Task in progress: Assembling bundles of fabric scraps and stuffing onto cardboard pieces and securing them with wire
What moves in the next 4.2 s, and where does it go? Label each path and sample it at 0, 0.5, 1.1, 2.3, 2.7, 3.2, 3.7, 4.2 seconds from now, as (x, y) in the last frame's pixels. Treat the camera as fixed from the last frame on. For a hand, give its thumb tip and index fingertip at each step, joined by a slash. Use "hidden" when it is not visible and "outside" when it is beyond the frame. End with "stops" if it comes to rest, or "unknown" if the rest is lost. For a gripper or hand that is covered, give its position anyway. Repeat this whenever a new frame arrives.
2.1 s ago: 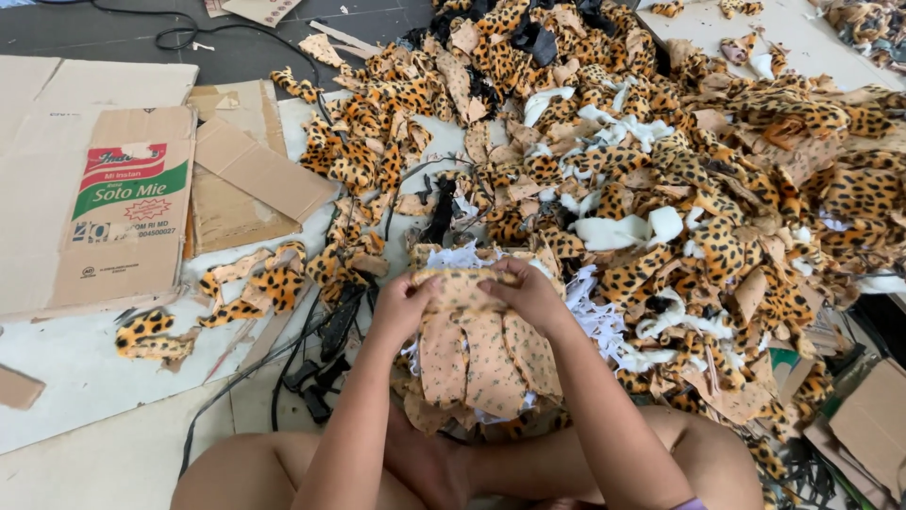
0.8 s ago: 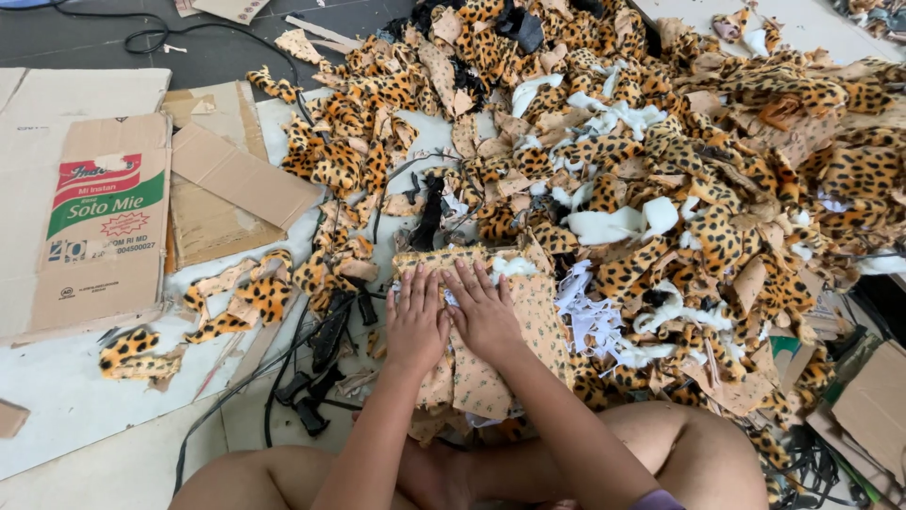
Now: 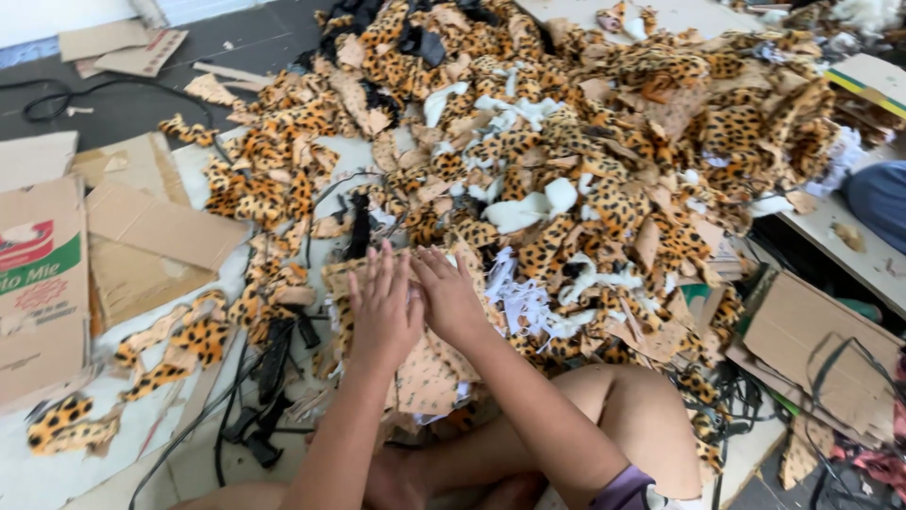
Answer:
rectangular leopard-print fabric scrap: hidden (541, 255) (575, 273) (444, 332) (435, 312) (425, 299) (416, 299) (403, 305)
left hand: (414, 294)/(406, 251) (541, 274)/(530, 246) (587, 296)/(588, 289) (402, 333)/(388, 321) (379, 323)/(370, 314) (392, 305)/(383, 286) (412, 312)/(399, 281) (409, 316)/(397, 287)
right hand: (410, 290)/(408, 262) (548, 282)/(549, 258) (586, 262)/(575, 257) (465, 303)/(478, 291) (490, 287)/(492, 268) (469, 278)/(464, 262) (419, 313)/(422, 278) (413, 317)/(419, 280)

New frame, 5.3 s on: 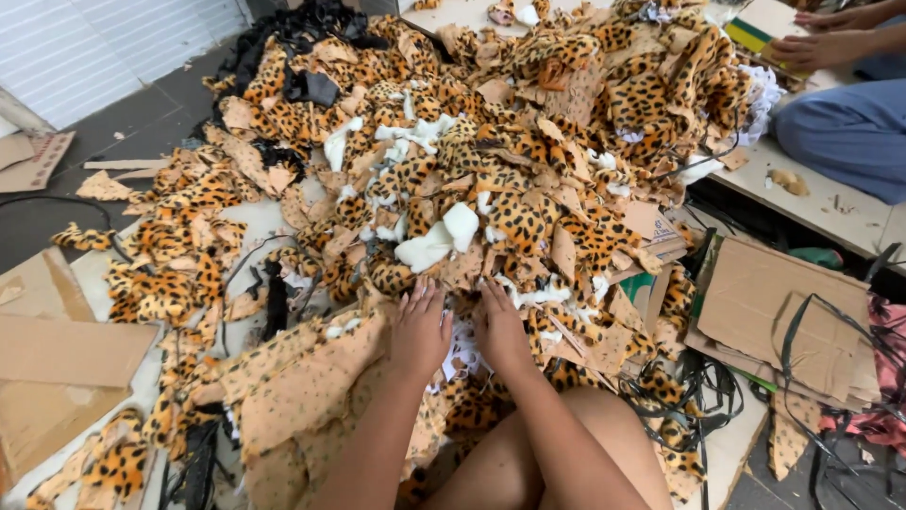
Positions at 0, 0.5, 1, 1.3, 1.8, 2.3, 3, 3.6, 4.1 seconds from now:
angular leopard-print fabric scrap: (462, 269) (474, 260) (492, 289) (467, 361) (381, 495) (355, 390) (342, 380) (344, 373) (347, 374)
left hand: (451, 316)/(443, 291) (465, 268)/(459, 267) (529, 358)/(517, 338) (420, 370)/(396, 322) (342, 478)/(327, 457) (299, 412)/(294, 376) (308, 397)/(283, 365) (315, 410)/(289, 381) (314, 410)/(288, 380)
right hand: (477, 315)/(481, 285) (473, 282)/(476, 269) (507, 298)/(506, 303) (480, 344)/(465, 340) (394, 476)/(414, 455) (380, 366)/(378, 324) (322, 371)/(328, 347) (311, 401)/(310, 361) (314, 398)/(313, 358)

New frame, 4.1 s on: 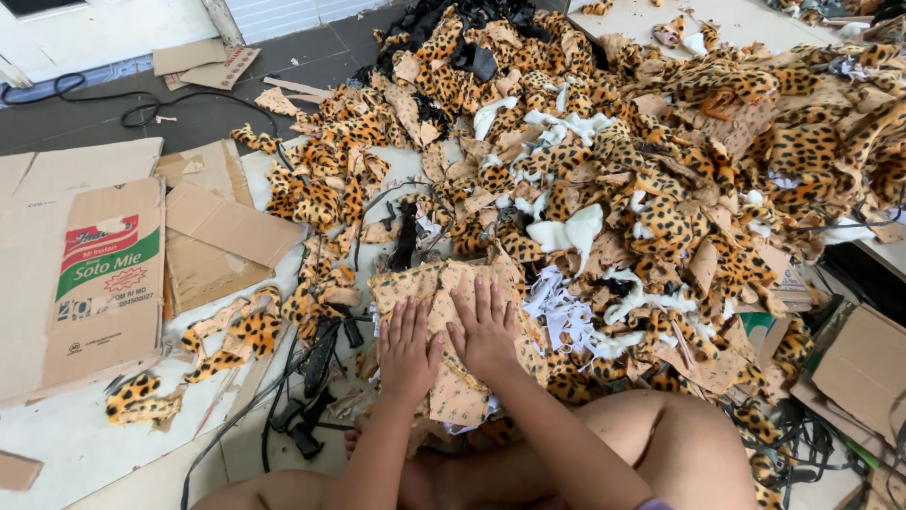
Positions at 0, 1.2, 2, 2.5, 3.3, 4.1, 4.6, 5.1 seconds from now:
cardboard square with green stripe: (760, 334) (760, 334) (760, 334) (760, 334) (760, 334) (762, 331) (768, 346) outside
left hand: (439, 334)/(424, 303) (436, 341)/(404, 300) (429, 341)/(409, 308) (454, 349)/(447, 309) (632, 365)/(629, 312) (702, 366)/(723, 343) (727, 364)/(716, 345) (782, 421)/(764, 385)
right hand: (448, 323)/(453, 290) (439, 331)/(446, 296) (437, 332)/(445, 296) (448, 336)/(453, 297) (629, 344)/(640, 298) (761, 351)/(750, 355) (781, 379)/(778, 383) outside

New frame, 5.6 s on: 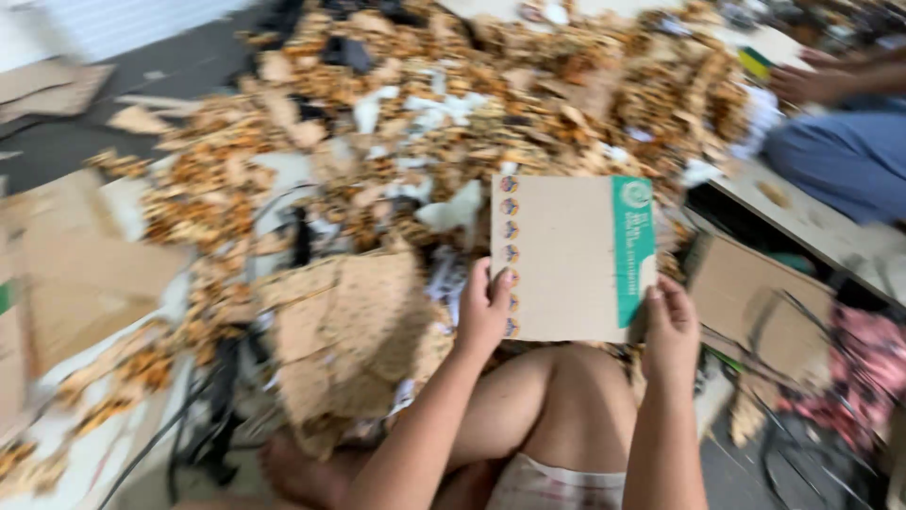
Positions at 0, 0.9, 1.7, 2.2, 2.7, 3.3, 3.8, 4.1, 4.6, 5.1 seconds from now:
cardboard square with green stripe: (572, 259) (347, 332) (354, 324) stops
black tying strap: (149, 446) (149, 446) (149, 446) (149, 446) (149, 446) (180, 448) outside (106, 490) (344, 369) (314, 336)
left hand: (506, 274)/(499, 262) (307, 355)/(275, 325) (351, 343)/(335, 313) (351, 342)/(334, 312) (223, 401)/(198, 380) (192, 446)/(206, 453) (167, 431)/(167, 456) (262, 342)/(267, 357) (347, 290)/(357, 293) (383, 312)/(379, 304)
right hand: (654, 290)/(656, 275) (414, 335)/(408, 313) (348, 337)/(341, 303) (346, 338)/(339, 303) (345, 337)/(342, 302) (342, 334)/(338, 298) (341, 335)/(338, 300) (340, 335)/(336, 298) (348, 339)/(349, 310) (439, 306)/(436, 295)

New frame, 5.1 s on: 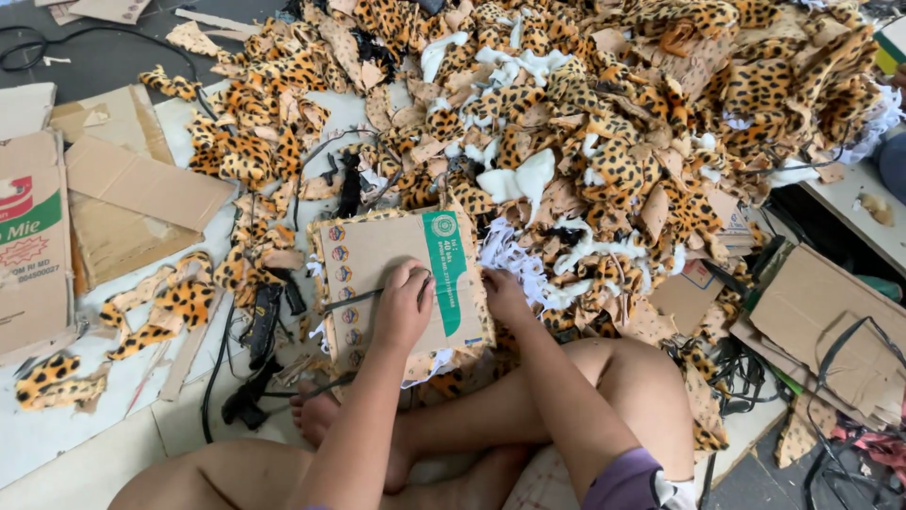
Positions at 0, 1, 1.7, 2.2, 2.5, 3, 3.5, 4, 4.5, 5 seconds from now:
black tying strap: (361, 297) (361, 299) (358, 298) (363, 299) (358, 298) (360, 298) (370, 289) (425, 258) (419, 280) (428, 294)
clump of white fabric shreds: (515, 265) (550, 275) (528, 258) (514, 296) stops
left hand: (432, 282)/(429, 274) (438, 289)/(428, 274) (434, 287)/(426, 275) (437, 290)/(429, 276) (437, 289)/(429, 274) (446, 267)/(432, 279) (436, 258)/(433, 265) (429, 277)/(434, 289) (437, 273)/(438, 277) (437, 274)/(437, 283)
right hand: (483, 282)/(481, 270) (543, 306)/(536, 294) (505, 286)/(509, 279) (528, 287)/(540, 294) (527, 249)/(515, 247) (389, 267)/(388, 269) (452, 279)/(445, 264) (447, 241)/(452, 245) (428, 301)/(432, 272) (462, 296)/(454, 285)

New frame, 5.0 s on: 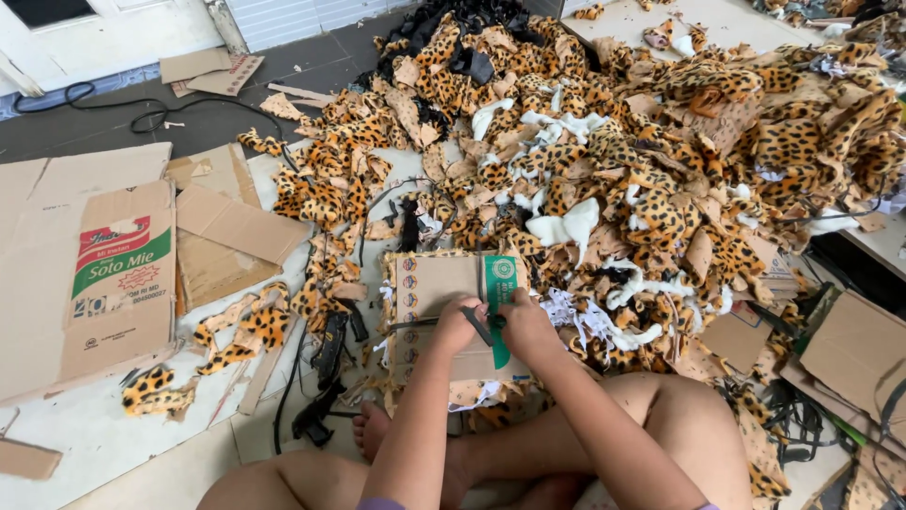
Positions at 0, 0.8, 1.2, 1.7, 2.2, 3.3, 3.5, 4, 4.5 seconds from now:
black tying strap: (478, 323) (485, 311) (479, 312) (475, 316) (473, 318) (468, 327) (465, 326) (454, 316) (472, 320)
left hand: (487, 304)/(487, 313) (475, 308)/(474, 313) (458, 313)/(449, 319) (457, 315)/(447, 324) (458, 319)/(449, 325) (464, 323)/(457, 324) (465, 320)/(457, 322) (451, 304)/(441, 308) (473, 325)/(463, 313)
right hand: (509, 326)/(501, 316) (575, 277)/(564, 295) (584, 286)/(586, 306) (650, 226)/(631, 227) (511, 308)/(515, 319) (502, 297)/(504, 304) (489, 287)/(488, 294) (459, 340)/(456, 324) (475, 314)/(476, 332)

